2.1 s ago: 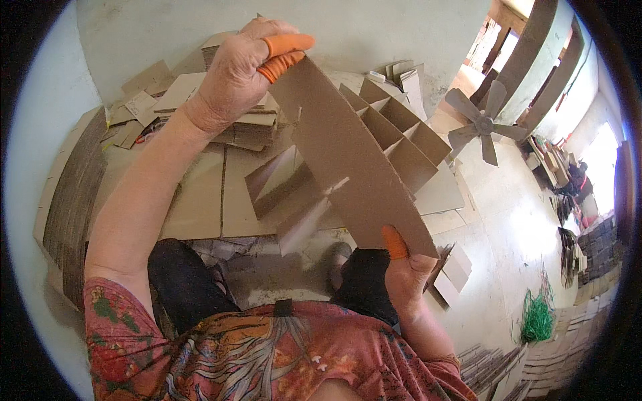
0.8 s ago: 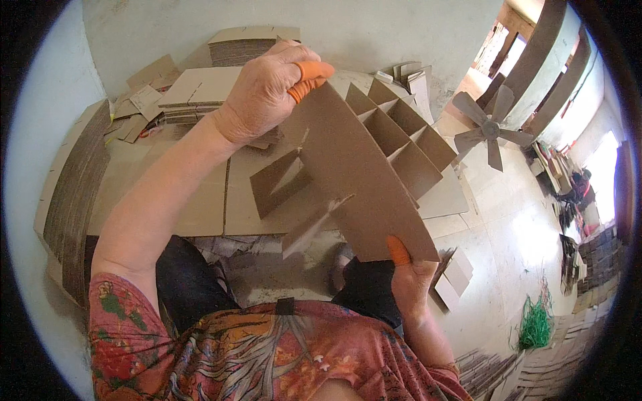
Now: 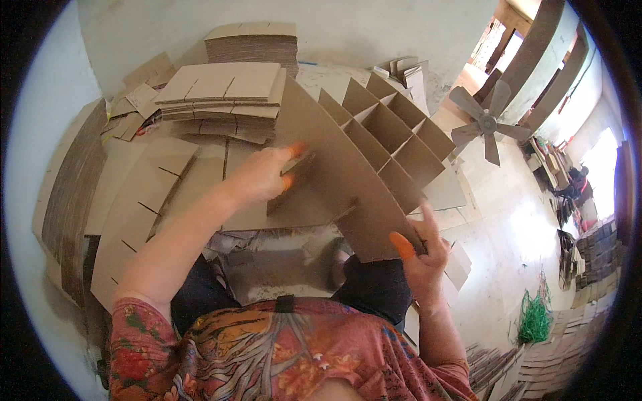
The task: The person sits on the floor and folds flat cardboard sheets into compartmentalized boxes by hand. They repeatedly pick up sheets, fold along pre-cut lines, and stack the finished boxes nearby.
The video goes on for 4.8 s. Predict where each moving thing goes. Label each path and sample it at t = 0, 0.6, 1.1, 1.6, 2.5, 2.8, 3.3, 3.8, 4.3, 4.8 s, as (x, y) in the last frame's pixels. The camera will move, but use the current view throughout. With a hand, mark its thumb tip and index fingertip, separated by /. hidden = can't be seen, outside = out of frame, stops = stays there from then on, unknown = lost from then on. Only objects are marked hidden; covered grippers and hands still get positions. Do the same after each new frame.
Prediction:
cardboard divider grid: (371, 145) (361, 161) (375, 169) (504, 229) (449, 270) stops
short two-slot cardboard sheet: (341, 175) (329, 190) hidden hidden hidden hidden hidden hidden hidden hidden
slotted cardboard divider: (221, 83) (221, 83) (221, 83) (221, 83) (218, 82) (221, 82) (261, 143) (269, 173) (224, 132) (262, 175)
long slotted cardboard strip: (135, 216) (135, 216) (135, 216) (135, 216) (135, 216) (135, 216) (135, 216) (129, 215) (130, 235) (220, 248)
left hand: (289, 177)/(303, 145) (286, 169)/(283, 135) (323, 222)/(330, 199) (287, 249)/(291, 247) (237, 105)/(240, 92) (238, 99)/(240, 94) (264, 191)/(271, 173) (172, 205)/(158, 199) (182, 184)/(176, 184) (253, 186)/(253, 191)
right hand: (396, 236)/(411, 207) (373, 236)/(368, 211) (356, 205)/(377, 179) (501, 269)/(516, 246) (405, 276)/(409, 268) (398, 238)/(399, 229) (335, 190)/(327, 188) (321, 219)/(322, 218) (294, 204)/(294, 200) (326, 207)/(327, 205)

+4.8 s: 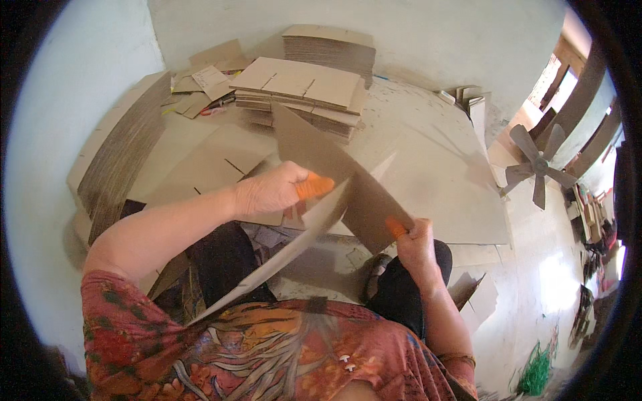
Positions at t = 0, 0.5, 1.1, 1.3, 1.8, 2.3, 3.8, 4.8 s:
slotted cardboard divider: (336, 180) (333, 172) (341, 164) (358, 171) (362, 195) (390, 185) (374, 201) (383, 207)
long slotted cardboard strip: (291, 246) (291, 249) (304, 252) (325, 253) (332, 256) (363, 229) (397, 226) (397, 226)
long slotted cardboard strip: (201, 175) (190, 186) (205, 235) (227, 226) (295, 219) (345, 202) (336, 187) (342, 198)
short two-slot cardboard sheet: (298, 80) (298, 80) (298, 80) (298, 80) (298, 80) (301, 80) (483, 154) (457, 181)
left hand: (330, 191)/(324, 194) (223, 177)/(211, 176) (291, 156)/(281, 158) (306, 159)/(298, 158) (340, 131)/(329, 141) (317, 109)/(319, 95) (315, 182)/(321, 176) (336, 181)/(338, 163)
right hand: (391, 223)/(391, 221) (386, 231)/(388, 231) (396, 234)/(397, 237) (417, 241)/(416, 241) (439, 236)/(439, 237) (457, 204)/(458, 206) (491, 223)/(494, 213) (462, 232)/(468, 221)

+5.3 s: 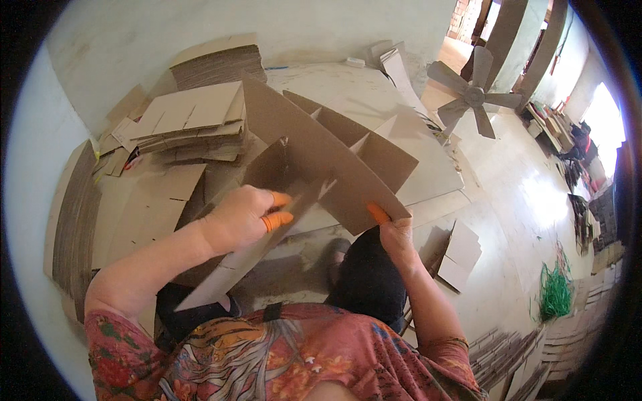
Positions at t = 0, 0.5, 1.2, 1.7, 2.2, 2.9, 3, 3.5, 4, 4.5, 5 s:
slotted cardboard divider: (296, 200) (292, 195) (299, 186) (286, 173) (252, 203) (252, 203) (252, 203) (252, 203) (297, 188) (309, 186) (307, 181)
long slotted cardboard strip: (261, 246) (253, 236) (277, 249) (277, 226) (274, 220) hidden hidden hidden hidden hidden hidden
long slotted cardboard strip: (256, 180) (256, 180) (243, 217) (233, 194) (237, 191) hidden hidden hidden hidden hidden hidden
short two-slot cardboard sheet: (321, 160) (320, 160) (313, 179) (311, 155) (333, 143) stops
short two-slot cardboard sheet: (189, 110) (189, 110) (189, 110) (181, 111) (189, 102) (298, 124) (301, 124) (292, 167) (294, 168) (299, 172) (299, 171)
left hand: (286, 214)/(283, 197) (258, 163)/(248, 150) (268, 172)/(251, 174) (207, 129)/(203, 117) (200, 119)/(205, 107) (217, 113)/(215, 104) (217, 114)/(215, 105) (218, 157)/(213, 155) (233, 180)/(227, 174) (259, 195)/(250, 176) (241, 185)/(249, 167)
right hand: (369, 208)/(369, 198) (382, 214)/(387, 183) (380, 206)/(371, 179) (378, 181)/(371, 158) (364, 154)/(372, 133) (383, 176)/(383, 168) (382, 178)/(382, 169) (355, 201)/(354, 196) (360, 215)/(361, 208) (362, 221)/(361, 216) (364, 225)/(365, 219)

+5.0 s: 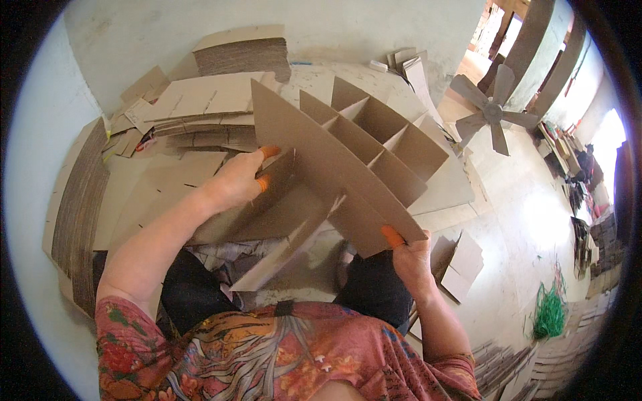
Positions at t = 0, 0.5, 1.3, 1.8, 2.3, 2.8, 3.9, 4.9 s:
slotted cardboard divider: (331, 180) (327, 172) (350, 150) (350, 150) (350, 150) (360, 143) (370, 183) (462, 291)
short two-slot cardboard sheet: (361, 145) (366, 140) (378, 127) hidden hidden hidden hidden hidden
short two-slot cardboard sheet: (326, 170) (327, 182) (344, 155) hidden hidden hidden hidden hidden
short two-slot cardboard sheet: (203, 95) (203, 95) (208, 93) (325, 111) (315, 151) (309, 172) hidden hidden
left hand: (265, 178)/(274, 161) (254, 141)/(251, 133) (217, 108)/(218, 102) (284, 233)/(288, 209) (235, 206)/(230, 185) (250, 208)/(243, 188) (333, 269)/(339, 239) (280, 276)/(285, 269)
right hand: (384, 229)/(385, 224) (379, 227)/(381, 221) (408, 192)/(419, 180) (415, 193)/(411, 180) (395, 220)/(394, 214) (381, 229)/(393, 208) (351, 221)/(378, 192) (435, 314)/(440, 308)

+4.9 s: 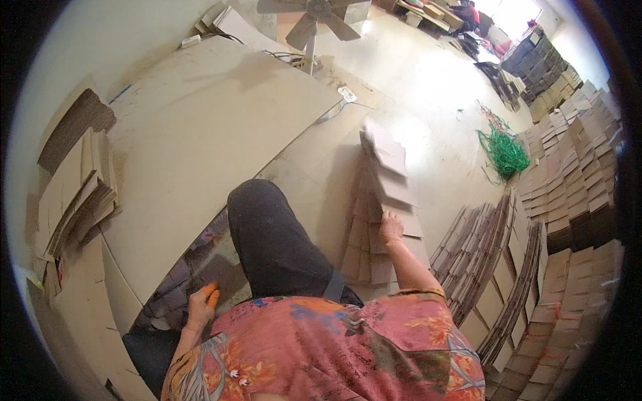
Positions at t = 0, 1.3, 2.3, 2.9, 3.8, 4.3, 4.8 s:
slotted cardboard divider: (389, 190) (360, 176) stops
short two-slot cardboard sheet: (62, 190) (62, 190) (62, 194) (145, 215) (102, 180) (122, 211) (129, 236)
long slotted cardboard strip: (85, 311) (85, 311) (85, 311) (85, 311) (141, 357) (144, 344) (143, 341)
left hand: (216, 292)/(215, 283) (224, 313)/(224, 302) (79, 194)/(77, 188) (177, 282)/(171, 262) (131, 279)/(134, 279) (140, 272)/(143, 266) (136, 274)/(145, 272)
right hand: (385, 222)/(387, 213) (389, 257)/(395, 260) (324, 191)/(323, 175) (212, 213)/(206, 207) (193, 216)/(186, 200) (201, 225)/(193, 213) (201, 232)/(199, 226)

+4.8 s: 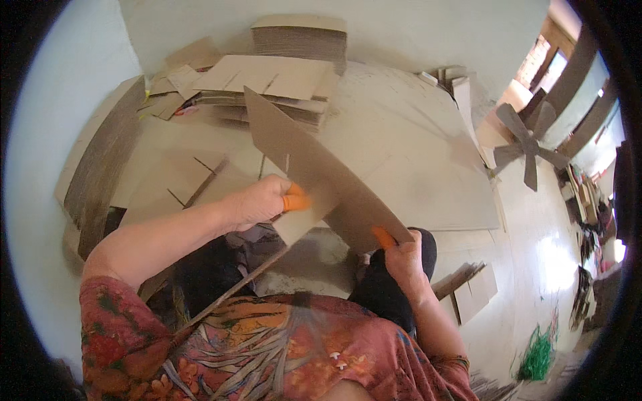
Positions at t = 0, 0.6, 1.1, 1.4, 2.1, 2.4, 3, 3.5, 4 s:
short two-slot cardboard sheet: (321, 175) (313, 180) (312, 183) (309, 180) (325, 152) (352, 169) (390, 160) (379, 141) hidden
long slotted cardboard strip: (266, 256) (268, 246) (273, 263) (269, 271) (282, 261) (296, 263) (321, 229) (311, 205) (234, 239)
long slotted cardboard strip: (171, 185) (163, 194) (156, 200) (154, 217) (207, 233) (253, 227) (309, 183) (289, 165) hidden
short two-slot cardboard sheet: (263, 76) (263, 76) (263, 76) (263, 76) (263, 76) (263, 76) (265, 74) (263, 70) (372, 107)
left hand: (308, 206)/(310, 211) (200, 198)/(189, 181) (199, 186)/(194, 184) (194, 166)/(189, 166) (271, 162)/(272, 156) (301, 153)/(300, 152) (290, 102)/(290, 89) (282, 74)/(281, 73) (349, 188)/(367, 160)
right hand: (380, 233)/(380, 228) (365, 231)/(374, 214) (360, 208)/(347, 170) (373, 222)/(356, 187) (388, 229)/(378, 188) (403, 208)/(393, 172) (418, 162)/(408, 140) (399, 140)/(393, 131) (435, 144)/(426, 140)

